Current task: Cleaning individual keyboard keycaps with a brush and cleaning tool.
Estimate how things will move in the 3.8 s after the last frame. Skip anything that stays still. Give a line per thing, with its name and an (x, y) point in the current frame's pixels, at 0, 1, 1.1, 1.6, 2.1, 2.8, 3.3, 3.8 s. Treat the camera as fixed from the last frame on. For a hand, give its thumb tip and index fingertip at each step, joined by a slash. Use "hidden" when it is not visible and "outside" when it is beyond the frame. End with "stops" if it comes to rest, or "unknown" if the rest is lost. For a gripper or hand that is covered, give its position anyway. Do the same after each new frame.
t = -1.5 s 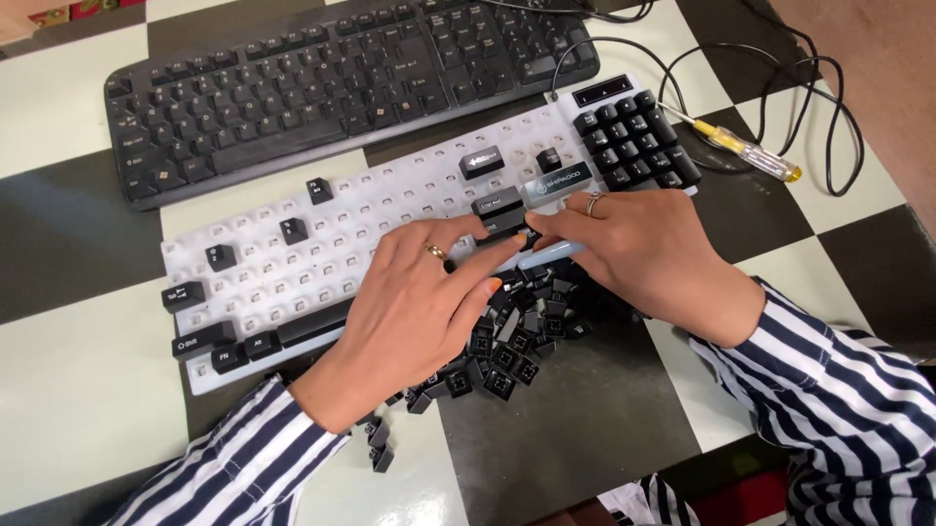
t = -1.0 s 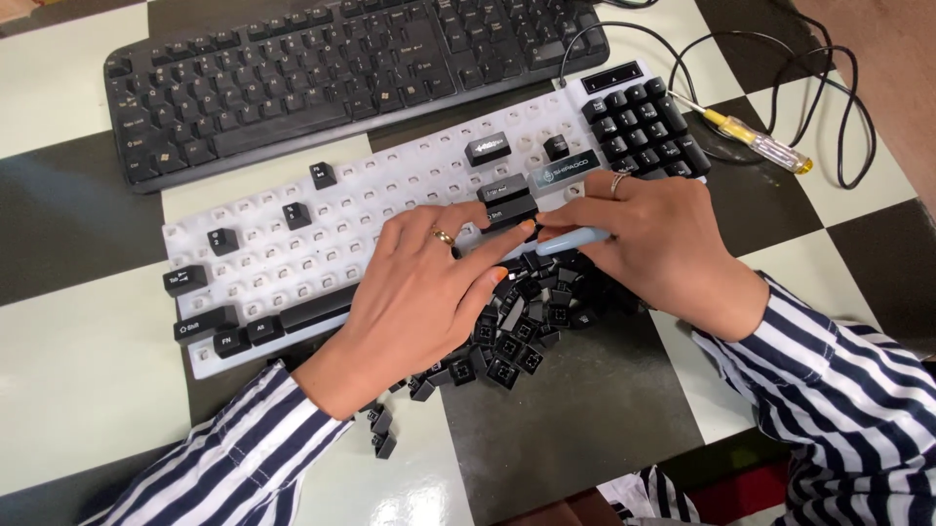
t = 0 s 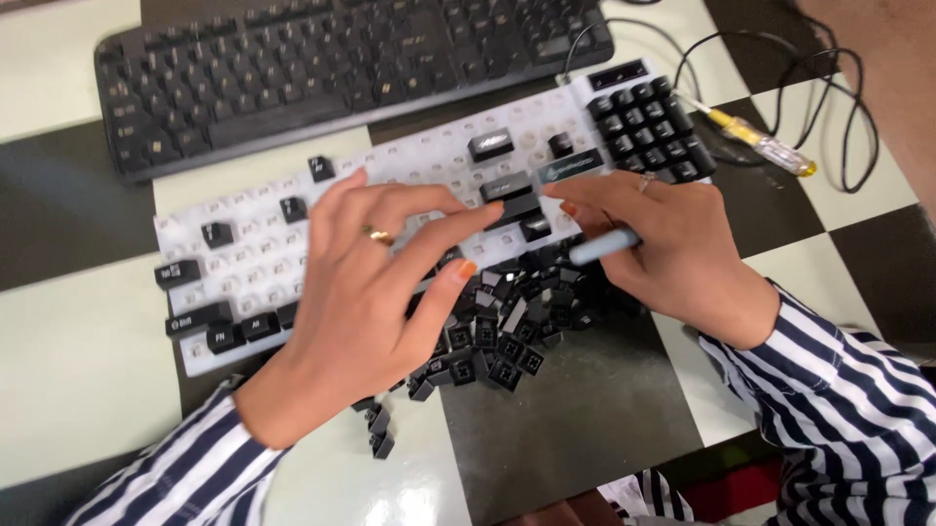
light blue makeup brush: (617, 241) (510, 374) (507, 378) (506, 385) (510, 383) (511, 385) (505, 366) (502, 363)
left hand: (466, 265)/(488, 215) (415, 368)/(415, 342) (418, 367)/(416, 342) (425, 382)/(414, 340) (416, 391)/(412, 347) (409, 357)/(415, 324) (419, 372)/(414, 332) (406, 363)/(411, 329)
right hand: (597, 226)/(554, 183) (480, 365)/(451, 328) (471, 375)/(444, 331) (468, 382)/(450, 347) (474, 382)/(453, 346) (472, 385)/(453, 347) (469, 374)/(445, 318) (470, 374)/(442, 308)

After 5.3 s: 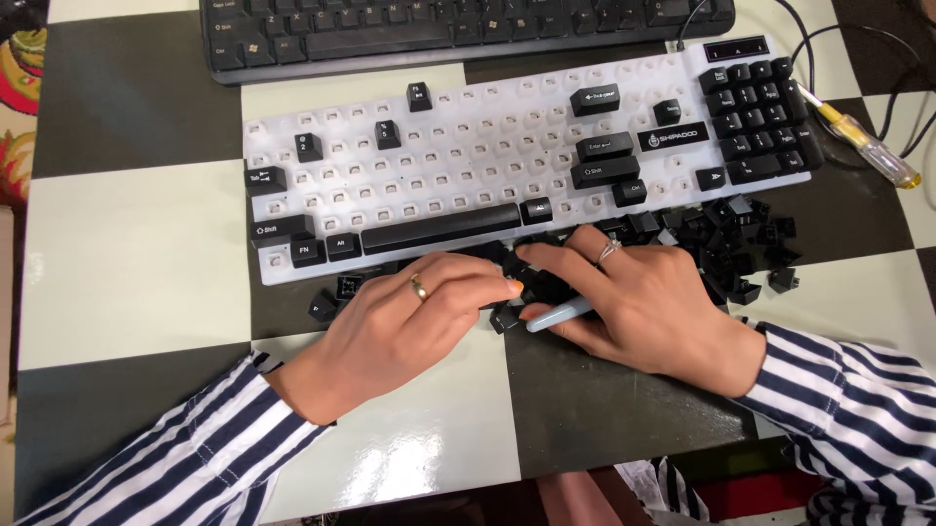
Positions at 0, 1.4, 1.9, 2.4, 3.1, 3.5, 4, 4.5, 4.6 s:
light blue makeup brush: (576, 307) (559, 406) (550, 379) (561, 351) (563, 336) (657, 258) (651, 276) stops
black slash keycap: hidden (500, 303) (495, 299) (500, 299) (498, 278) (517, 236) (539, 187) hidden hidden
left hand: (475, 302)/(496, 282) (483, 305)/(502, 285) (481, 307)/(505, 276) (486, 308)/(502, 280) (492, 301)/(505, 253) (520, 235)/(536, 197) (539, 188)/(557, 165) (539, 200)/(553, 183) (534, 214)/(549, 183)
right hand: (534, 318)/(530, 249) (530, 442)/(526, 404) (516, 407)/(522, 369) (528, 366)/(518, 336) (546, 345)/(521, 339) (620, 270)/(600, 253) (605, 295)/(600, 269) stops

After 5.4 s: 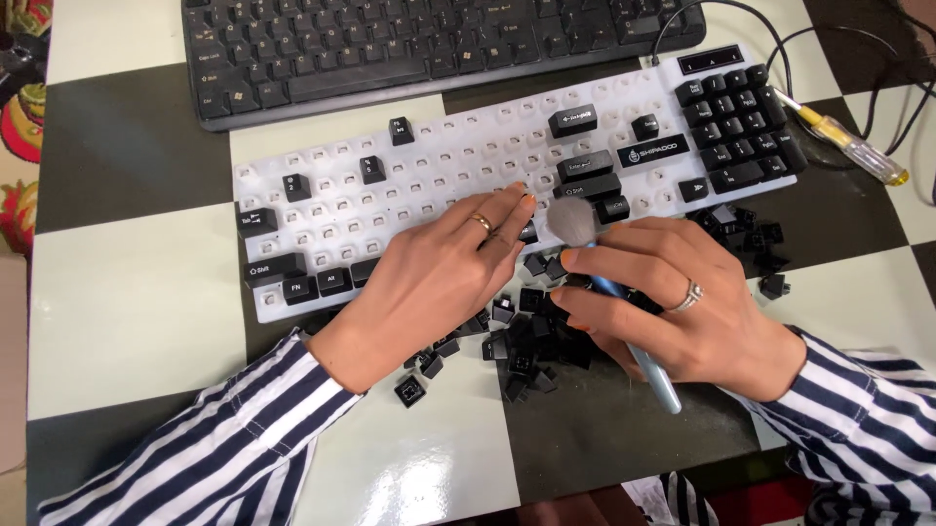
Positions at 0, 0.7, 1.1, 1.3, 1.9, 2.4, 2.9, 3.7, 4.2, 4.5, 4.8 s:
light blue makeup brush: (614, 300) (588, 223) (584, 227) (589, 233) (585, 254) (492, 318) (497, 314) (498, 323) (498, 322) (512, 354) (491, 462)
black slash keycap: hidden (525, 202) (525, 208) (520, 211) stops
left hand: (511, 251)/(521, 201) (514, 253)/(524, 198) (516, 253)/(527, 168) (517, 254)/(519, 160) (481, 263)/(486, 184) (429, 353)/(422, 287) (406, 345)/(419, 292) (408, 347)/(430, 302) (417, 342)/(433, 302) (413, 343)/(428, 308) (410, 348)/(426, 314)
right hand: (584, 317)/(563, 291) (548, 215)/(541, 187) (540, 218)/(540, 189) (544, 223)/(538, 200) (564, 250)/(512, 214) (461, 331)/(441, 292) (466, 321)/(453, 287) (457, 337)/(446, 310) (456, 341)/(451, 317) (470, 367)/(438, 360) (473, 464)/(422, 476)

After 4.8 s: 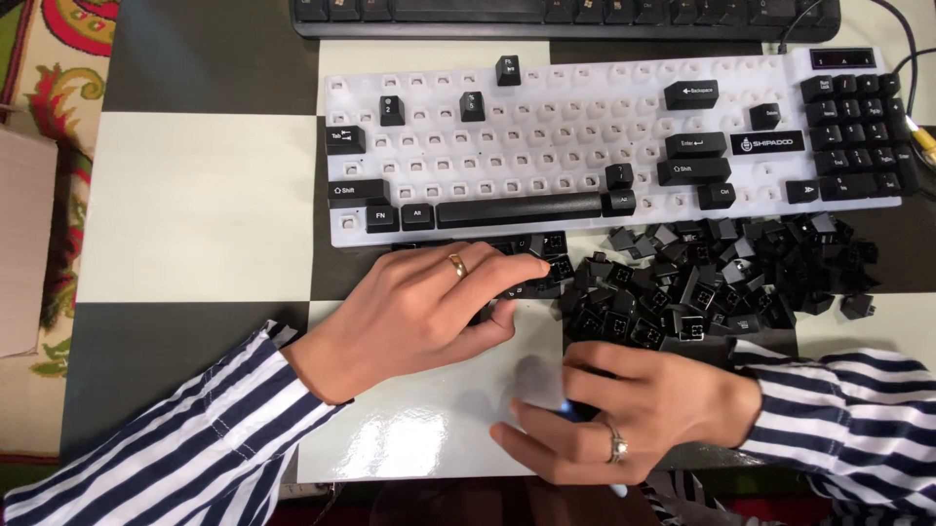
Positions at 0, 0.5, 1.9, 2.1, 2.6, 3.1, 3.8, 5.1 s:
light blue makeup brush: (570, 421) (573, 394) (576, 400) (576, 402) (576, 421) (578, 423) (561, 373) (568, 357)
left hand: (494, 295)/(529, 261) (508, 321)/(543, 282) (513, 310)/(550, 296) (514, 308)/(549, 298) (510, 312)/(548, 305) (512, 311)/(549, 309) (509, 329)/(515, 262) (514, 306)/(537, 262)
right hand: (545, 421)/(500, 424) (548, 381)/(511, 360) (553, 390)/(512, 371) (555, 388)/(511, 367) (544, 396)/(502, 379) (546, 391)/(504, 384) (519, 394)/(503, 373) (537, 368)/(509, 354)

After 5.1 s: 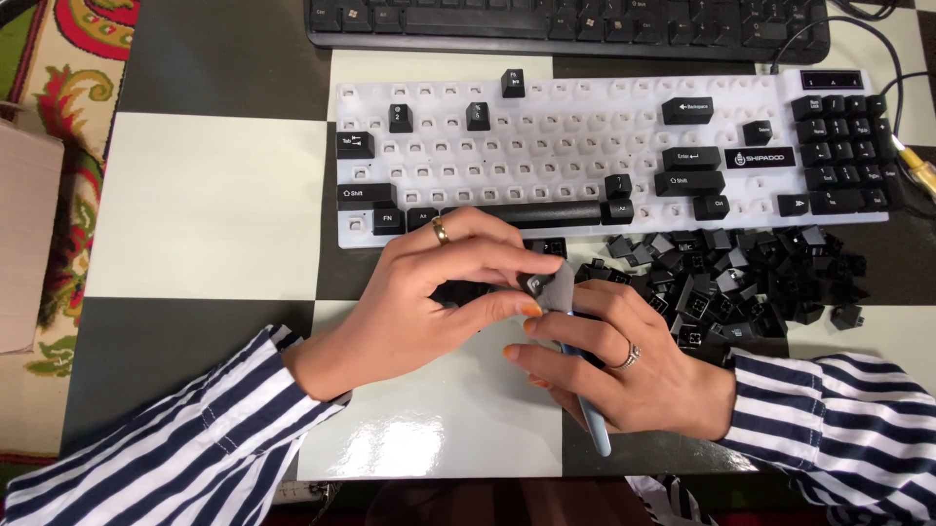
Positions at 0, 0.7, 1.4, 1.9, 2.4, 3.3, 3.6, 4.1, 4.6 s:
light blue makeup brush: (575, 358) (569, 382) (569, 379) (569, 377) (576, 380) (576, 386) (575, 382) (577, 382) (588, 379)
black F3 keycap: (534, 285) (527, 303) (532, 298) (525, 268) (537, 287) stops
left hand: (526, 306)/(550, 264) (515, 331)/(512, 294) (520, 321)/(544, 282) (507, 274)/(525, 254) (520, 300)/(492, 290) (525, 312)/(495, 295) stops
right hand: (544, 370)/(519, 353) (555, 387)/(512, 382) (550, 390)/(512, 378) (538, 400)/(514, 379) (553, 386)/(520, 384) (551, 387)/(518, 390) (549, 381)/(518, 381) (534, 380)/(525, 361) (541, 392)/(535, 380)

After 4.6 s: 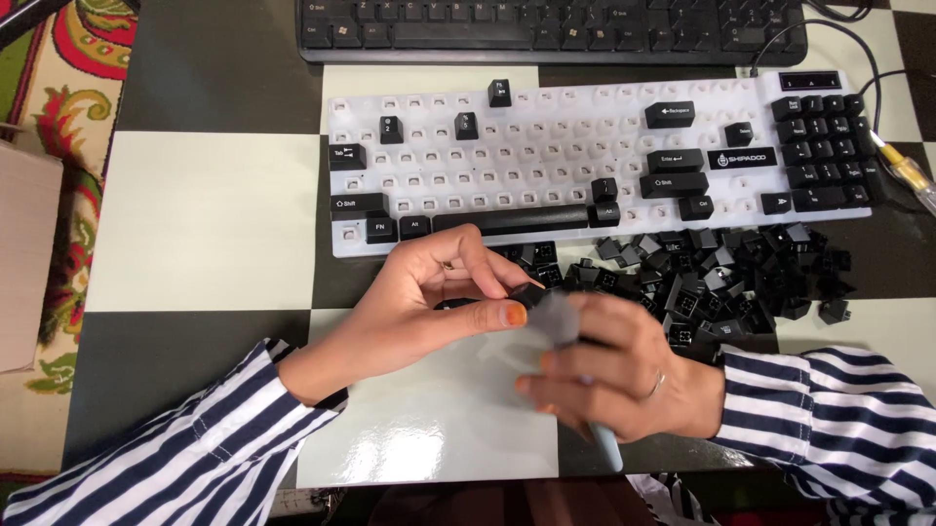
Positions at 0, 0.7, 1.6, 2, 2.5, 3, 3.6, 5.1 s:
light blue makeup brush: (579, 380) (595, 302) (491, 94) (486, 102) (481, 111) (460, 116) (708, 175) (595, 371)
black F3 keycap: (525, 297) (504, 253) (406, 29) (407, 22) (411, 30) (416, 40) (435, 84) (435, 84)
left hand: (512, 317)/(486, 300) (492, 278)/(503, 181) (412, 124)/(415, 65) (417, 128)/(417, 73) (418, 133)/(417, 91) (421, 138)/(418, 95) (471, 214)/(474, 149) (439, 323)/(416, 257)
right hand: (534, 395)/(527, 383) (549, 287)/(514, 230) (489, 110)/(455, 76) (481, 130)/(450, 71) (489, 128)/(455, 82) (473, 121)/(467, 94) (698, 199)/(647, 130) (550, 362)/(535, 301)

